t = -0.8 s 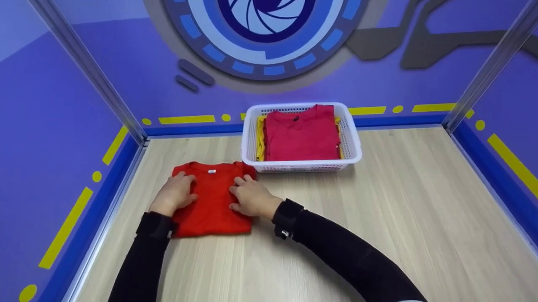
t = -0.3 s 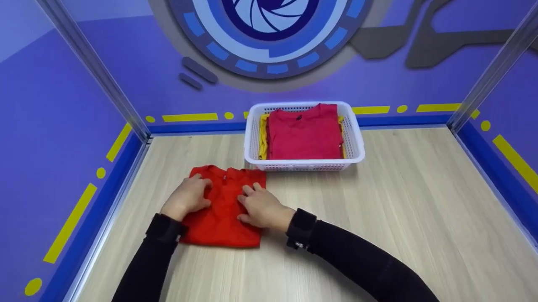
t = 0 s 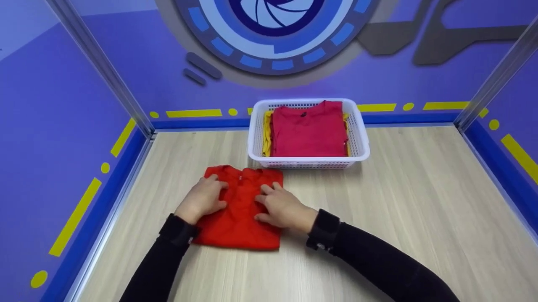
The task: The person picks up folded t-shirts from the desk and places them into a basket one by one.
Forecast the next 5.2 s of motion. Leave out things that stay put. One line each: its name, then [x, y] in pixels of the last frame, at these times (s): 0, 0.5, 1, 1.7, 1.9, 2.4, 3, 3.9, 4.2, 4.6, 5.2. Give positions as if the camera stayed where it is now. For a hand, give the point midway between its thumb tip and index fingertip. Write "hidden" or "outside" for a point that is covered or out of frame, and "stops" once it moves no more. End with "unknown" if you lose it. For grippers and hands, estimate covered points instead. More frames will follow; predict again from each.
folded red t-shirt: [240, 209] [265, 210] [293, 210] [310, 211] [310, 211] [311, 211] [311, 211] [313, 152] [311, 141] [309, 136] [308, 137]
left hand: [229, 197] [252, 202] [275, 205] [286, 205] [278, 190] [275, 183] [276, 182] [270, 138] [269, 118] [272, 110] [277, 115]
right hand: [258, 212] [290, 212] [317, 210] [338, 201] [350, 183] [343, 181] [344, 181] [363, 132] [357, 111] [346, 105] [341, 117]

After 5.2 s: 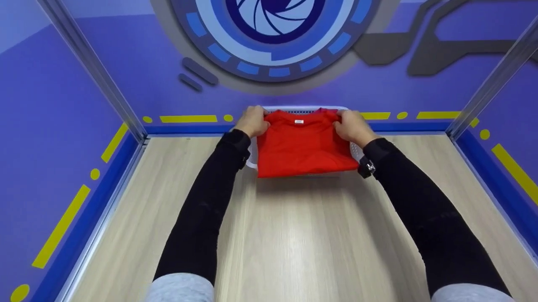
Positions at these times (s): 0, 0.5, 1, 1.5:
left hand: [273, 122] [271, 120] [272, 113] [280, 132]

